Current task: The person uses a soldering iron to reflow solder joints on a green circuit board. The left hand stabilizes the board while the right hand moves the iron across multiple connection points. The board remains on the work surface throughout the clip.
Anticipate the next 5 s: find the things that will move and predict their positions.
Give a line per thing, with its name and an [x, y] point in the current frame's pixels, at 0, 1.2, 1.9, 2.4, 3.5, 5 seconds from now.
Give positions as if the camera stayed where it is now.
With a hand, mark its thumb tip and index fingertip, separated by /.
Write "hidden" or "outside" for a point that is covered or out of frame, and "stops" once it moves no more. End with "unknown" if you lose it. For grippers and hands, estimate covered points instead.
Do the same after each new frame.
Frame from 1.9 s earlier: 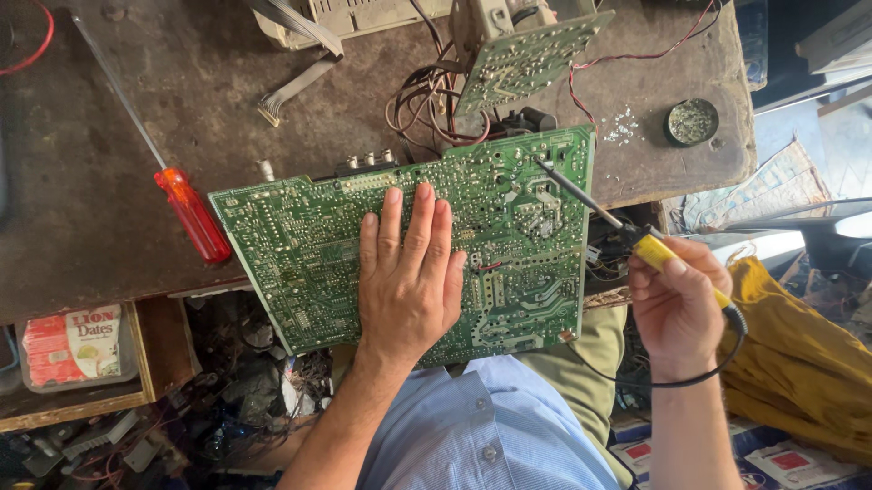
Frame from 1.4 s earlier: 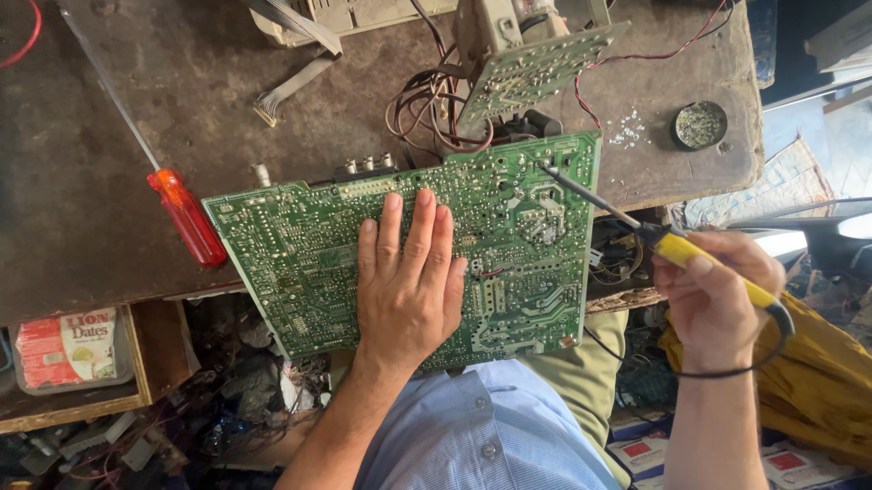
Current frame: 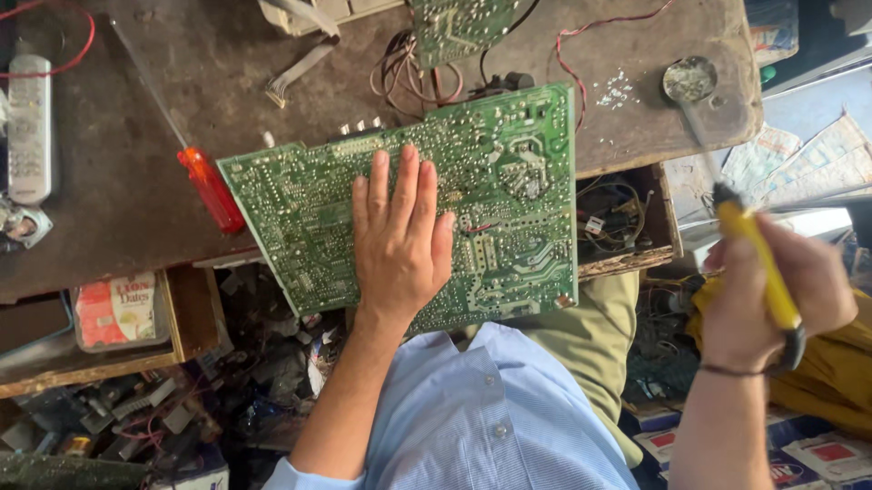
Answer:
yellow-handled soldering iron: [736, 220] [568, 264] [619, 245] [666, 188] [598, 261] [565, 267]
right hand: [750, 224]/[759, 219] [569, 283]/[578, 269] [638, 255]/[637, 248] [703, 194]/[697, 191] [614, 278]/[621, 266] [567, 288]/[577, 270]

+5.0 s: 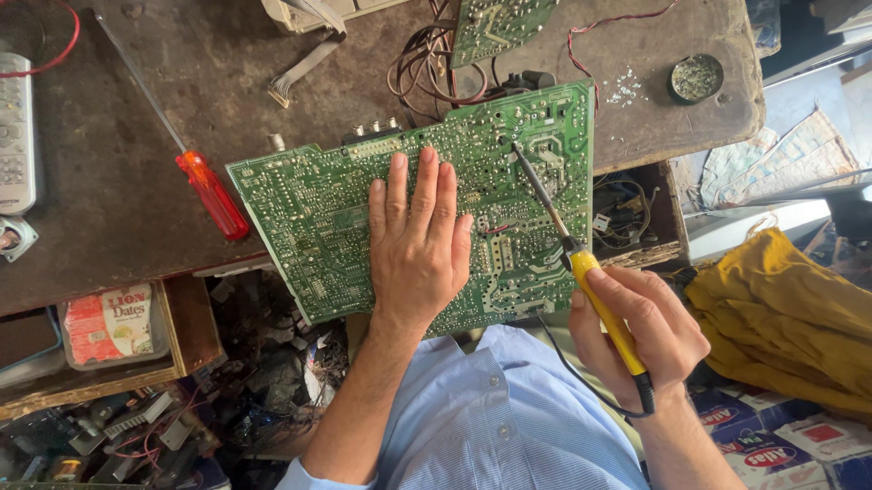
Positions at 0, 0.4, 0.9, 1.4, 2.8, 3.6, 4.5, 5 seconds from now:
yellow-handled soldering iron: [583, 265] [580, 266] [632, 246] [719, 238] [638, 267] [639, 302] [643, 261] [669, 230]
right hand: [584, 286]/[597, 269] [579, 287]/[594, 276] [656, 255]/[655, 252] [771, 274]/[794, 259] [653, 283]/[661, 270] [649, 319]/[666, 306] [655, 273]/[663, 260] [698, 242]/[688, 232]

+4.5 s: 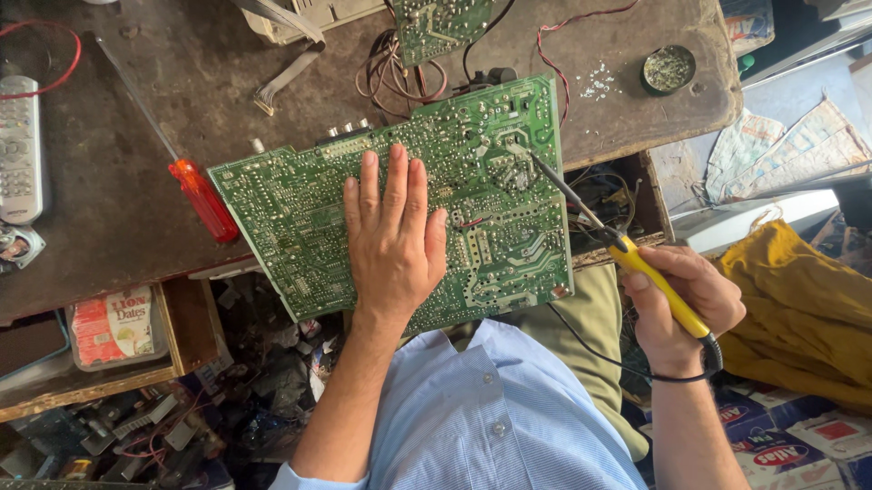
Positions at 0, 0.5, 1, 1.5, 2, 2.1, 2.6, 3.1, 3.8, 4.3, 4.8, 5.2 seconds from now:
yellow-handled soldering iron: [625, 253] [654, 222] [668, 202] [675, 186] [676, 187] [677, 186] [674, 191] [666, 198] [663, 216] [647, 224] [642, 209] [638, 224]
left hand: [443, 212]/[417, 158] [442, 216]/[415, 161] [441, 220]/[414, 166] [440, 219]/[414, 166] [440, 217]/[413, 163] [441, 217]/[414, 163] [440, 217]/[413, 163] [440, 215]/[413, 163] [441, 216]/[414, 161] [437, 215]/[411, 164] [423, 213]/[398, 161] [434, 209]/[405, 154]
right hand: [637, 265]/[646, 252] [682, 233]/[673, 223] [695, 216]/[695, 210] [709, 192]/[702, 189] [705, 192]/[702, 191] [706, 193]/[703, 189] [701, 201]/[699, 194] [695, 205]/[691, 199] [687, 229]/[684, 218] [668, 239]/[664, 226] [659, 218]/[666, 209] [649, 232]/[652, 226]

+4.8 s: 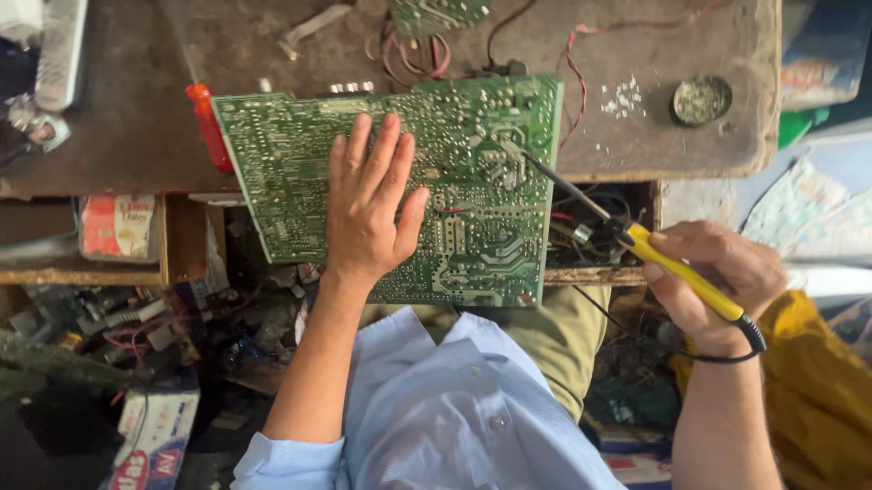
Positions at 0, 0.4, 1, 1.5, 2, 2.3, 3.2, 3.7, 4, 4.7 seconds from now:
yellow-handled soldering iron: [640, 241] [635, 255] [636, 255] [659, 252] [656, 254] [653, 255] [652, 252] [667, 240] [658, 247] [656, 255]
left hand: [422, 192]/[407, 134] [434, 190]/[416, 129] [454, 237]/[394, 167] [469, 248]/[394, 167] stops
right hand: [654, 254]/[665, 247] [642, 266]/[649, 261] [643, 272]/[659, 267] [680, 270]/[679, 257] [674, 276]/[676, 258] [673, 276]/[676, 258] [668, 275]/[672, 261] [692, 252]/[685, 245] [681, 266]/[679, 254] [680, 272]/[676, 260]

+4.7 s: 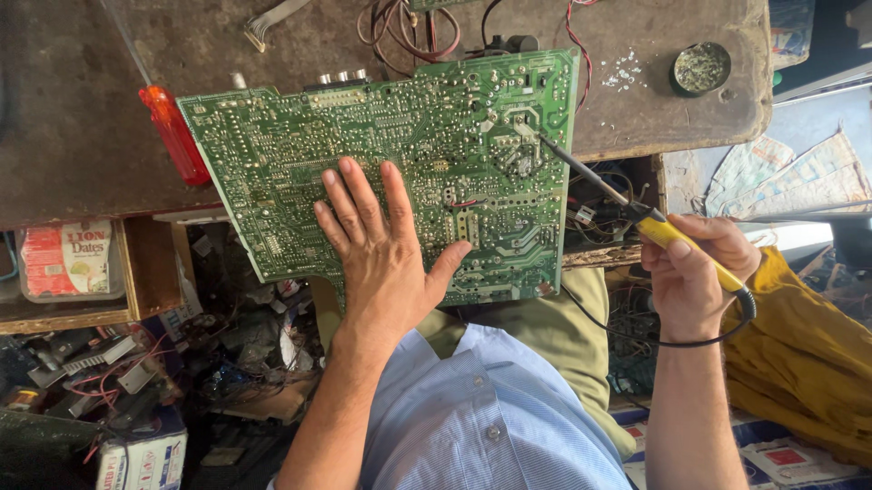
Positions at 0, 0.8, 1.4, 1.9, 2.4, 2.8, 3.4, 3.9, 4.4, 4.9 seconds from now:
yellow-handled soldering iron: [655, 229] [647, 234] [642, 238] [638, 241] [637, 242] [637, 242] [643, 231] [648, 230] [651, 235] [654, 233]
right hand: [682, 243]/[675, 232] [669, 254]/[666, 237] [657, 257]/[661, 239] [651, 260]/[655, 240] [649, 257]/[656, 242] [650, 257]/[657, 242] [667, 245]/[659, 231] [672, 244]/[664, 231] [670, 246]/[674, 239] [677, 246]/[675, 237]

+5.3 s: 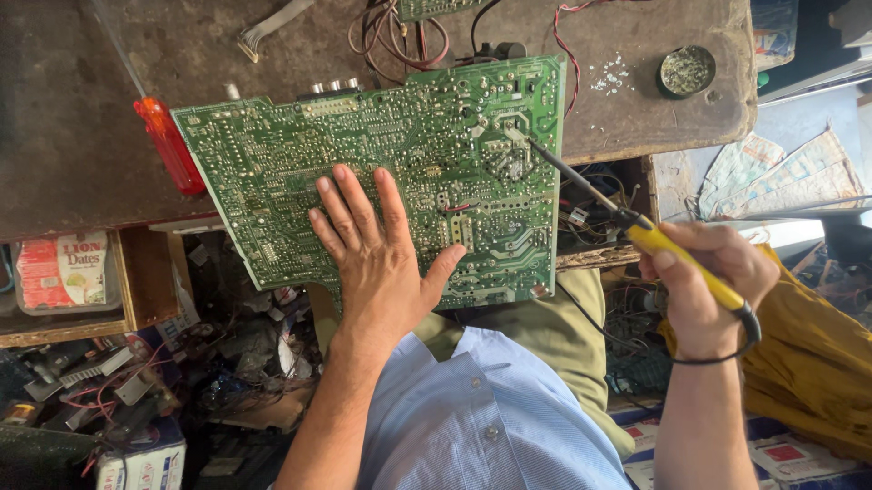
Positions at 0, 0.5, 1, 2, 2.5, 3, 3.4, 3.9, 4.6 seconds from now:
yellow-handled soldering iron: [644, 237] [676, 226] [747, 232] [734, 168] [593, 268] [592, 248] [611, 234] [623, 235] [608, 275]
right hand: [663, 243]/[663, 237] [707, 230]/[721, 228] [776, 235]/[749, 240] [738, 187]/[755, 176] [600, 284]/[614, 269] [599, 262]/[616, 247] [635, 245]/[631, 231] [646, 250]/[643, 237] [611, 289]/[630, 278]

